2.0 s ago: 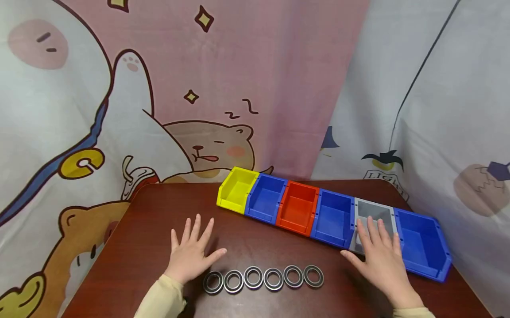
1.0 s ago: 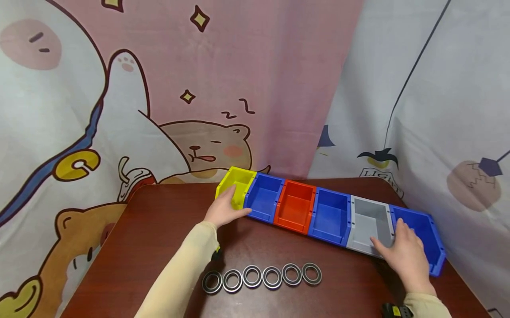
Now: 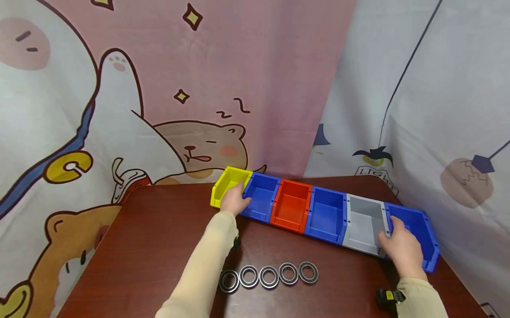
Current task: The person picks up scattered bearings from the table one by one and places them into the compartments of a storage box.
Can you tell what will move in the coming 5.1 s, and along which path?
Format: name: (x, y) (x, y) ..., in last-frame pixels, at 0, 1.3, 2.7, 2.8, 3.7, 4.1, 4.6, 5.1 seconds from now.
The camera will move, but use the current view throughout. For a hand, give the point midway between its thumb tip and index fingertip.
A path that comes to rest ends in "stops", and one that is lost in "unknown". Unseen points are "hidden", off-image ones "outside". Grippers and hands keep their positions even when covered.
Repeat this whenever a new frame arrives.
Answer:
multicolored six-compartment storage box: (308, 211) (292, 214) (259, 224) stops
left hand: (249, 190) (222, 199) (187, 224) stops
right hand: (394, 227) (374, 221) (336, 216) (336, 216) (334, 215) (341, 222) (328, 241) (311, 263)

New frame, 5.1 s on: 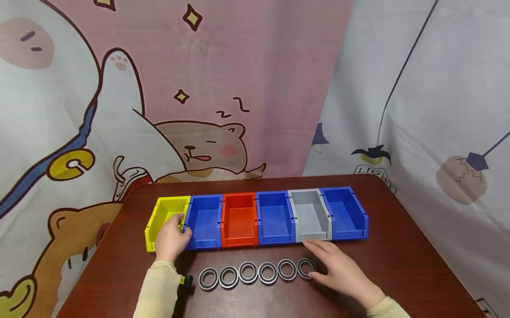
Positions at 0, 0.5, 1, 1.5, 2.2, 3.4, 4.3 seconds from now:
black and silver bearing: (306, 269) (306, 269) (306, 269) (324, 262) (349, 218) (340, 215) (339, 217)
right hand: (309, 260) (302, 273) (303, 273) (320, 261) (345, 218) (338, 216) (340, 213)

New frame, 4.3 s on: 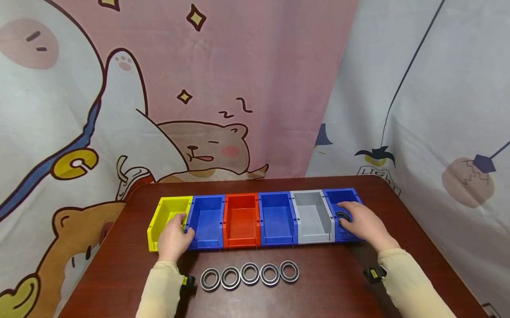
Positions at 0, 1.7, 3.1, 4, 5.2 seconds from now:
black and silver bearing: (289, 272) (290, 272) (296, 268) (313, 220) (307, 217)
right hand: (343, 214) (286, 275) (292, 269) (311, 222) (305, 217)

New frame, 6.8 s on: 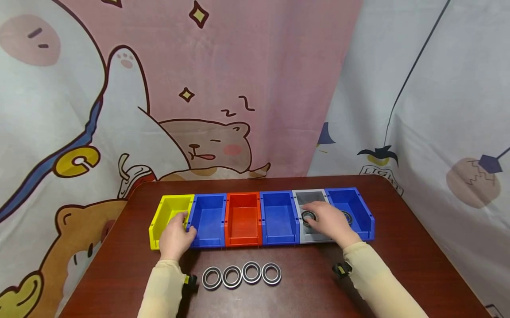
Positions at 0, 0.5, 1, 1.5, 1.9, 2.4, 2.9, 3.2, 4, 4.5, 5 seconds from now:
black and silver bearing: (271, 273) (271, 273) (271, 273) (271, 273) (271, 273) (271, 273) (271, 273) (271, 273) (279, 248) (279, 225) (275, 216)
right hand: (307, 214) (304, 220) (284, 249) (274, 267) (270, 276) (270, 278) (270, 278) (270, 277) (274, 250) (276, 227) (274, 219)

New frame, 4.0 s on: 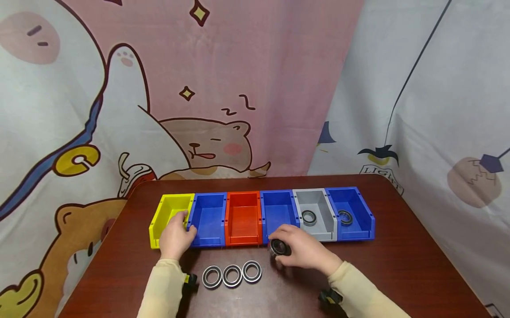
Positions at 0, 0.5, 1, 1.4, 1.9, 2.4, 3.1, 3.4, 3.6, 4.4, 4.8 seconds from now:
black and silver bearing: (280, 247) (280, 224) (276, 215) (276, 215) (276, 219) stops
right hand: (275, 250) (277, 226) (274, 218) (275, 218) (276, 222) (276, 222) (274, 222) (270, 219) (275, 220) (342, 203) (361, 200)

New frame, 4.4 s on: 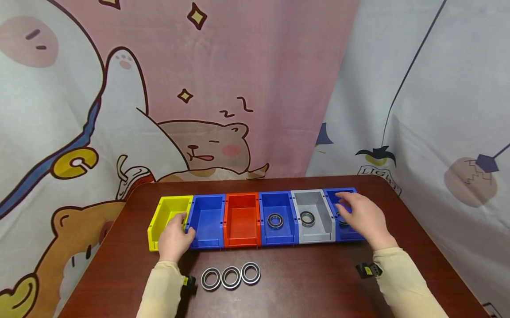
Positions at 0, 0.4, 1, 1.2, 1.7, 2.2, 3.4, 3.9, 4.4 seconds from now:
left hand: (189, 221) (189, 221) (189, 221) (189, 222) (189, 221) (189, 223) (205, 252) (215, 271) (219, 281)
right hand: (340, 203) (359, 201) (364, 208) stops

